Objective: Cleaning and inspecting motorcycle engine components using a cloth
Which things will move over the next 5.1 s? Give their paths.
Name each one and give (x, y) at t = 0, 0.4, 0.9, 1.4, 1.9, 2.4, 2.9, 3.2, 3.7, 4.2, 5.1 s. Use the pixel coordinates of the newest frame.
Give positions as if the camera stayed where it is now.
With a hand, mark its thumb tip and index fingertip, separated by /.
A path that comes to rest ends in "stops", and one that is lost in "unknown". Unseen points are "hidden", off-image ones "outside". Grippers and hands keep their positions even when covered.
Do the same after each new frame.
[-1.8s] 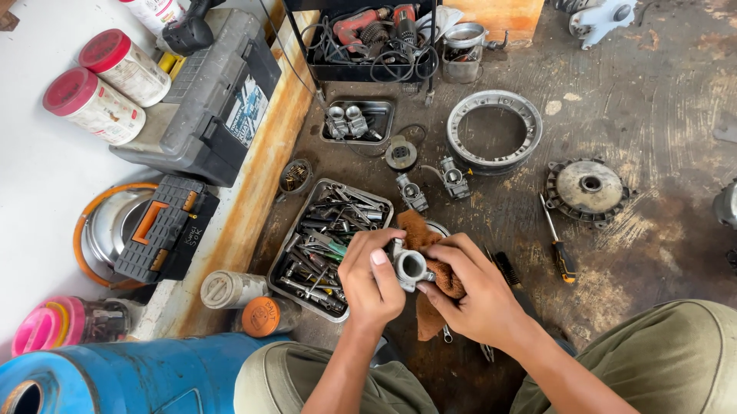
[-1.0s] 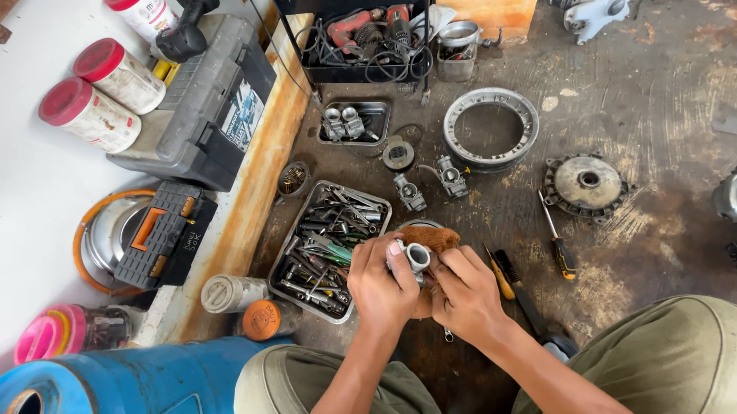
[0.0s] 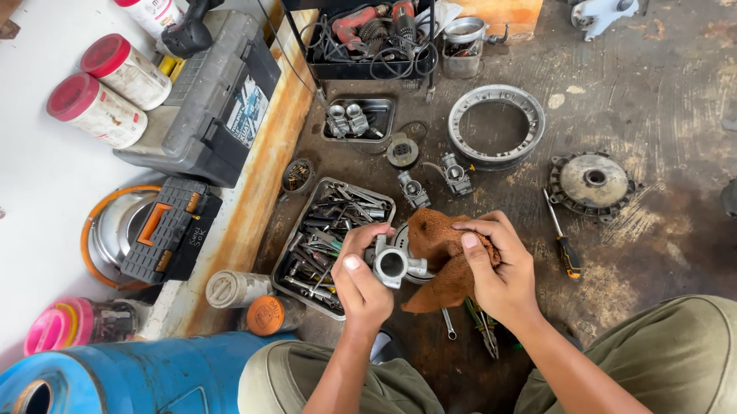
silver metal intake manifold: (391, 263) (399, 264) (412, 268) (416, 272) (421, 264) (418, 258) (419, 270) (412, 256) (412, 256) (415, 258) (401, 262)
brown cleaning cloth: (444, 255) (433, 259) (442, 271) (445, 283) (467, 273) (460, 267) (444, 280) (466, 269) (440, 256) (449, 264) (459, 238)
left hand: (345, 255)/(391, 226) (367, 251)/(393, 228) (389, 256)/(405, 236) (398, 257)/(410, 240) (402, 254)/(413, 237) (391, 244)/(407, 241) (387, 250)/(416, 242) (387, 244)/(407, 242) (386, 243)/(407, 243) (386, 243)/(407, 242) (357, 249)/(400, 226)
right hand: (472, 234)/(452, 227) (442, 270)/(429, 248) (429, 286)/(438, 224) (424, 290)/(415, 264) (429, 276)/(427, 264) (440, 275)/(432, 268) (426, 283)/(423, 276) (431, 271)/(428, 263) (427, 269)/(424, 262) (428, 267)/(429, 267) (463, 240)/(466, 246)

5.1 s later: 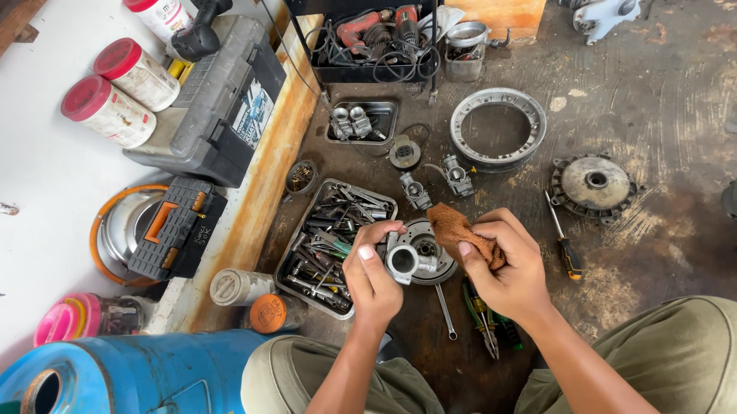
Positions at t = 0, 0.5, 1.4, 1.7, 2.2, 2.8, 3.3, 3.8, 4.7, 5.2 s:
silver metal intake manifold: (403, 259) (409, 266) (417, 264) (421, 272) (421, 280) (421, 279) (431, 294) (434, 301) (448, 283) (453, 273)
brown cleaning cloth: (461, 236) (448, 267) (451, 269) (452, 270) (502, 275) (457, 287) (472, 299) (479, 311) (483, 292) (480, 281)
left hand: (361, 246)/(402, 225) (365, 250)/(407, 228) (376, 245)/(413, 236) (390, 251)/(412, 244) (403, 259)/(417, 244) (406, 274)/(422, 238) (419, 264)/(427, 257) (421, 263)/(427, 269) (410, 246)/(427, 256) (410, 250)/(428, 267)
right hand: (464, 238)/(467, 244) (469, 250)/(459, 247) (477, 245)/(459, 248) (457, 264)/(446, 250) (444, 307)/(428, 289) (428, 316)/(433, 261) (467, 279)/(443, 261) (465, 282)/(439, 265) (483, 266)/(453, 246) (489, 263)/(463, 235)

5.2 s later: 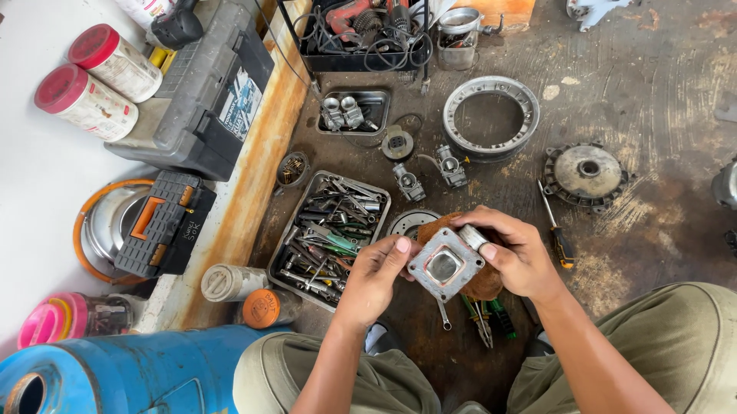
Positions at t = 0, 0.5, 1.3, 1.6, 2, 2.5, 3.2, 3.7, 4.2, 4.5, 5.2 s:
silver metal intake manifold: (447, 263) (451, 257) (451, 212) (486, 189) (513, 200) (513, 213) (473, 238) (514, 217) (602, 203) (524, 216) (492, 202)
brown cleaning cloth: (474, 271) (480, 270) (470, 265) (470, 269) (452, 267) (433, 256) (466, 296) (493, 226) (478, 243) (466, 237) (326, 223)
left hand: (404, 240)/(422, 257) (411, 247)/(422, 259) (371, 223)/(416, 219) (475, 269)/(471, 251) (434, 258)/(434, 210) (384, 209)/(394, 232) (446, 220)/(453, 227) (430, 191)/(459, 188) (442, 221)/(450, 242) (454, 220)/(446, 241) (367, 212)/(350, 213)
right hand: (483, 252)/(457, 225) (488, 249)/(464, 219) (493, 215)/(469, 196) (524, 208)/(503, 185) (557, 192)/(541, 187) (558, 210)/(542, 206) (503, 234)/(492, 214) (556, 196)/(529, 195) (650, 188)/(640, 195) (557, 203)/(546, 198) (522, 191)/(511, 186)

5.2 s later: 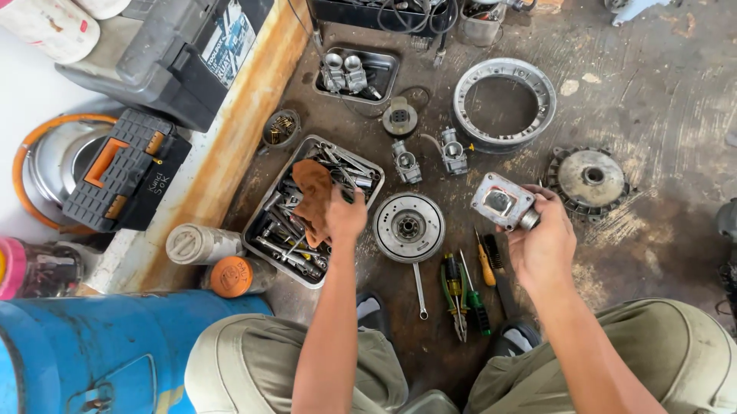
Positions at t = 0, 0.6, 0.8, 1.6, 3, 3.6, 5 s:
silver metal intake manifold: (504, 204) (481, 221) (467, 236) (460, 239) (472, 228) (474, 228) (463, 235)
left hand: (359, 189)/(340, 187) (458, 213)/(464, 221) (448, 225)/(452, 229) (428, 228)/(442, 218) (424, 230)/(439, 226) (438, 239)/(446, 250) (392, 244)/(406, 249)
right hand: (542, 196)/(530, 188) (492, 229)/(506, 196) (481, 251)/(489, 212) (463, 266)/(475, 211) (461, 264)/(491, 232) (464, 259)/(496, 238) (460, 268)/(479, 236)

